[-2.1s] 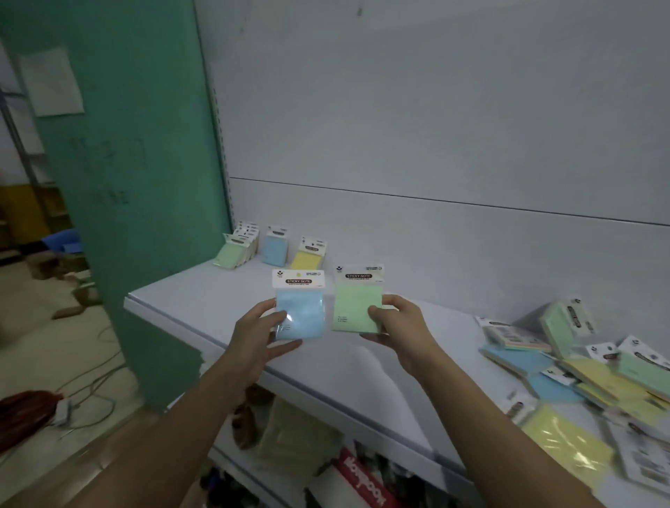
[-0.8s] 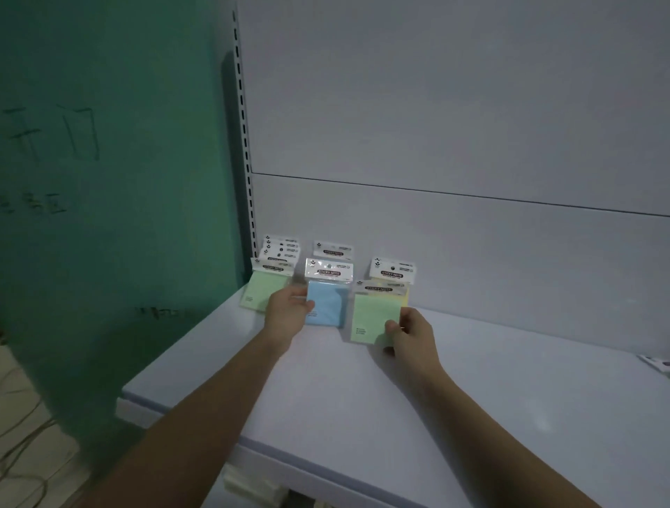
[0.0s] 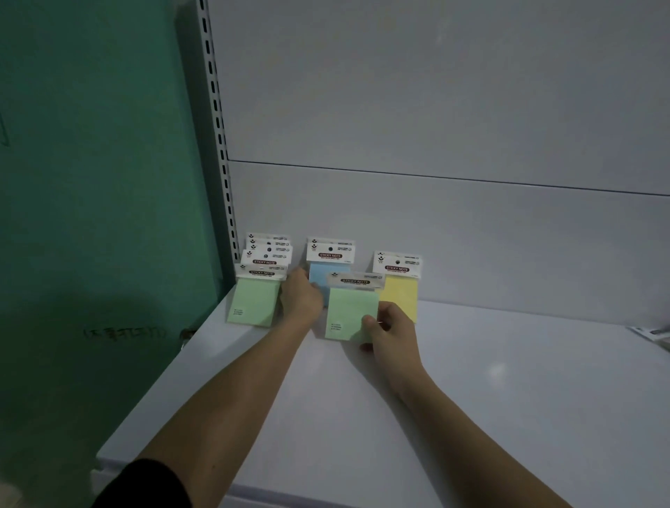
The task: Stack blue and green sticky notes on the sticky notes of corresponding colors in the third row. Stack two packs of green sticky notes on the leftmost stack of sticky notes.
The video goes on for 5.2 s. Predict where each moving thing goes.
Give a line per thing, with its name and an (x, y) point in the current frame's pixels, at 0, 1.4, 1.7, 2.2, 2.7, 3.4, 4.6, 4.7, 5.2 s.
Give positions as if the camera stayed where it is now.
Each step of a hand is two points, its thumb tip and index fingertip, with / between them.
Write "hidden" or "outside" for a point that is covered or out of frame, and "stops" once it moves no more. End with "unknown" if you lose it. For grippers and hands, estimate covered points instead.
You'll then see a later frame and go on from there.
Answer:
green sticky note pack: (353, 308) (256, 301) stops
yellow sticky note pack: (399, 286) (399, 286) (399, 286) (388, 306) (391, 308) (393, 283) stops
left hand: (311, 284)/(312, 278) (253, 382)/(260, 350) (252, 382)/(260, 357) (328, 382)/(330, 351) (379, 320)/(382, 311) (380, 304)/(377, 278) outside/(629, 396) outside outside
right hand: (371, 317)/(367, 310) (263, 310)/(277, 303) (259, 311)/(274, 306) (400, 298)/(409, 297) (407, 312)/(414, 316) (407, 291)/(411, 288) outside outside outside

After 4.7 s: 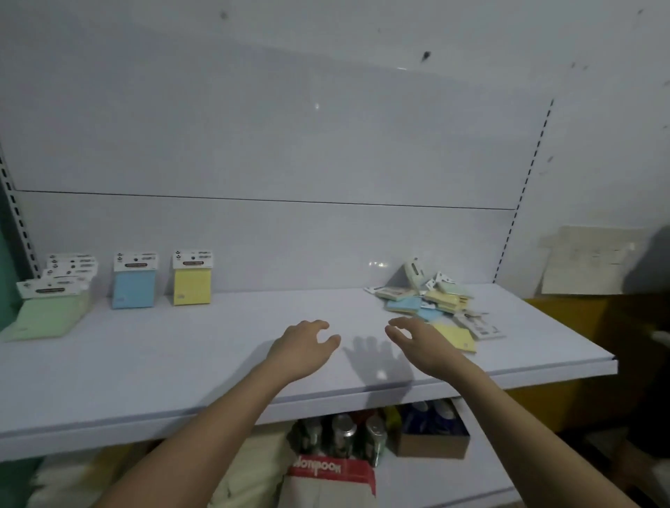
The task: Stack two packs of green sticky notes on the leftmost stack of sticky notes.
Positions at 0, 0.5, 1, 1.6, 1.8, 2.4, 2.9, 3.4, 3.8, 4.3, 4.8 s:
green sticky note pack: (390, 293) (390, 293) (395, 292) (383, 276) (383, 291) (324, 326) (155, 350) (18, 327) (12, 318) (36, 315) outside
green sticky note pack: (415, 273) (415, 273) (414, 269) (432, 257) (427, 278) (365, 295) (229, 310) (98, 294) (103, 284) (88, 295) (2, 305)
left hand: (339, 333)/(329, 323) (395, 316)/(387, 308) (408, 294)/(402, 288) (387, 283)/(389, 281) (398, 305)/(395, 299) (336, 336)/(324, 328) (151, 377)/(147, 368) (1, 358)/outside outside (17, 333)/(18, 321) outside
right hand: (387, 325)/(388, 321) (450, 305)/(444, 302) (408, 279)/(417, 277) (435, 267)/(433, 261) (434, 265)/(429, 270) (379, 296)/(371, 292) (244, 327)/(234, 322) (120, 305)/(121, 301) (124, 298)/(129, 295) (127, 305)/(126, 306) (62, 311)/(67, 310)

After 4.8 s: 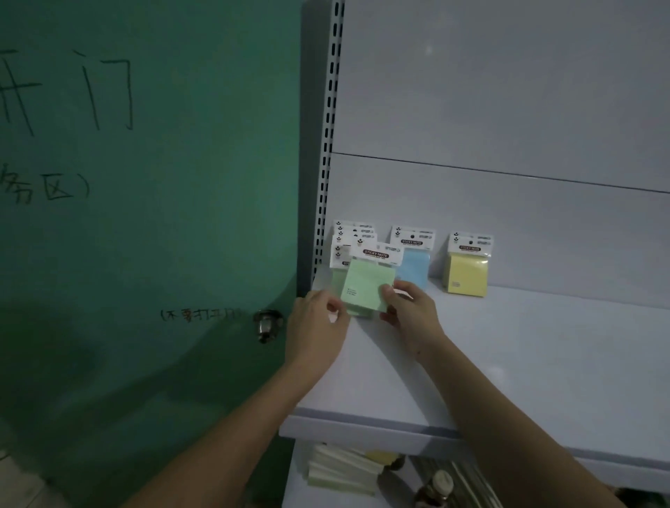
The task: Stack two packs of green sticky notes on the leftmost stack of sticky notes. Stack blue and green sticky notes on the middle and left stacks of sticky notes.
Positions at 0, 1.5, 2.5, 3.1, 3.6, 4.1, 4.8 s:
green sticky note pack: (368, 280) (344, 297) stops
green sticky note pack: outside outside outside outside outside outside (640, 366)
left hand: (344, 307)/(342, 306) outside/(622, 395) outside outside outside outside outside
right hand: (383, 288)/(383, 287) outside outside outside outside outside outside

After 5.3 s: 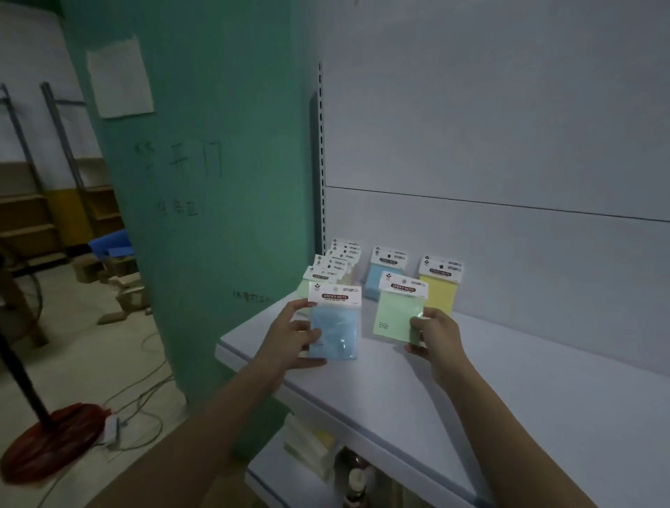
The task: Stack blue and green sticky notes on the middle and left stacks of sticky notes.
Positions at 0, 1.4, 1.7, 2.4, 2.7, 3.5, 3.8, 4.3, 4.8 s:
blue sticky note pack: (334, 324) (389, 281) stops
green sticky note pack: (400, 309) (412, 300) (413, 300) (341, 280) (339, 283) (313, 298) (314, 295) stops
left hand: (319, 333)/(317, 306) (370, 282)/(366, 274) (369, 279)/(362, 264) (308, 353)/(324, 337) (291, 328)/(299, 307) (278, 359)/(299, 338) (278, 359)/(294, 340) (278, 348)/(297, 342) (416, 459)/(419, 424)
right hand: (416, 324)/(413, 313) (425, 312)/(421, 300) (425, 312)/(422, 300) (344, 292)/(347, 285) (337, 295)/(344, 291) (309, 301)/(322, 301) (309, 301)/(323, 292) (330, 319)/(338, 316) outside/(532, 493)

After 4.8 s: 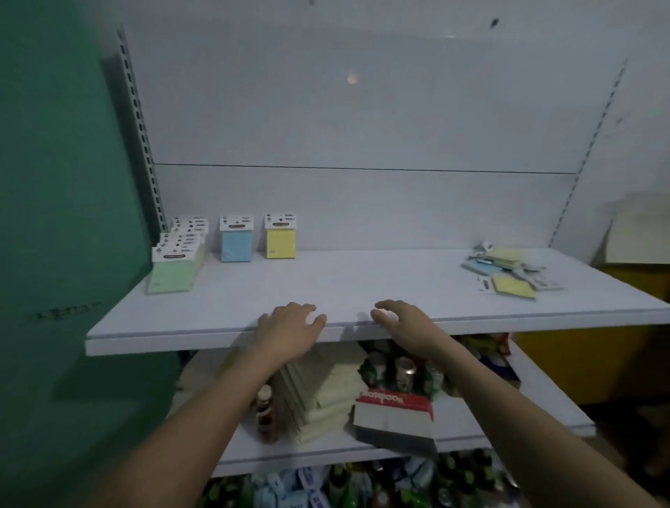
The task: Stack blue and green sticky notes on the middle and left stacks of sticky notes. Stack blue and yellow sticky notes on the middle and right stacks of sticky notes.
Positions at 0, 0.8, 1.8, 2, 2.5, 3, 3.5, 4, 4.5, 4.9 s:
blue sticky note pack: (482, 266) (482, 266) (479, 244) (470, 235) (414, 262) (314, 282) (264, 259) (250, 250) (245, 250) (241, 245)
yellow sticky note pack: (500, 257) (500, 257) (495, 235) (482, 223) (425, 243) (349, 256) (298, 249) (288, 241) stops
left hand: (324, 314)/(316, 305) (497, 276)/(488, 266) (475, 250)/(468, 242) (465, 242)/(459, 241) (410, 277)/(398, 271) (306, 299)/(291, 290) (251, 275)/(248, 263) (240, 266)/(237, 257) (234, 263)/(232, 258) (230, 257)/(230, 253)
right hand: (373, 309)/(376, 303) (550, 271)/(545, 270) (510, 236)/(505, 232) (500, 230)/(493, 230) (446, 254)/(436, 245) (365, 267)/(365, 259) (308, 258)/(310, 254) (297, 250)/(298, 244) (296, 246)/(303, 243) (305, 236)/(304, 245)

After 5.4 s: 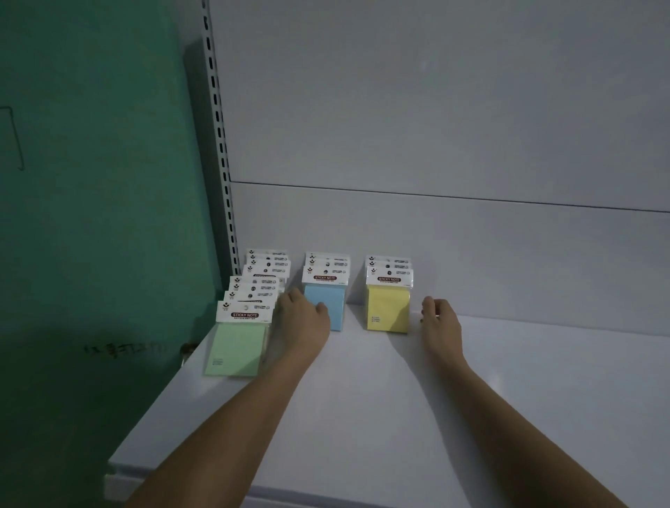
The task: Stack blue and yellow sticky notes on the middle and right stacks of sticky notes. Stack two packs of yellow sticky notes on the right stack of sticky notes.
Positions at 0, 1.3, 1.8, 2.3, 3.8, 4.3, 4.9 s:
blue sticky note pack: (325, 301) (315, 289) stops
yellow sticky note pack: outside outside outside outside outside (436, 497) (349, 331)
yellow sticky note pack: outside outside outside outside outside (547, 461) (410, 314)
left hand: (317, 302)/(297, 295) outside outside outside outside outside/(424, 460) (347, 328)/(333, 307)
right hand: (430, 301)/(420, 311) outside outside outside outside (595, 481)/(567, 449) (427, 324)/(424, 310)

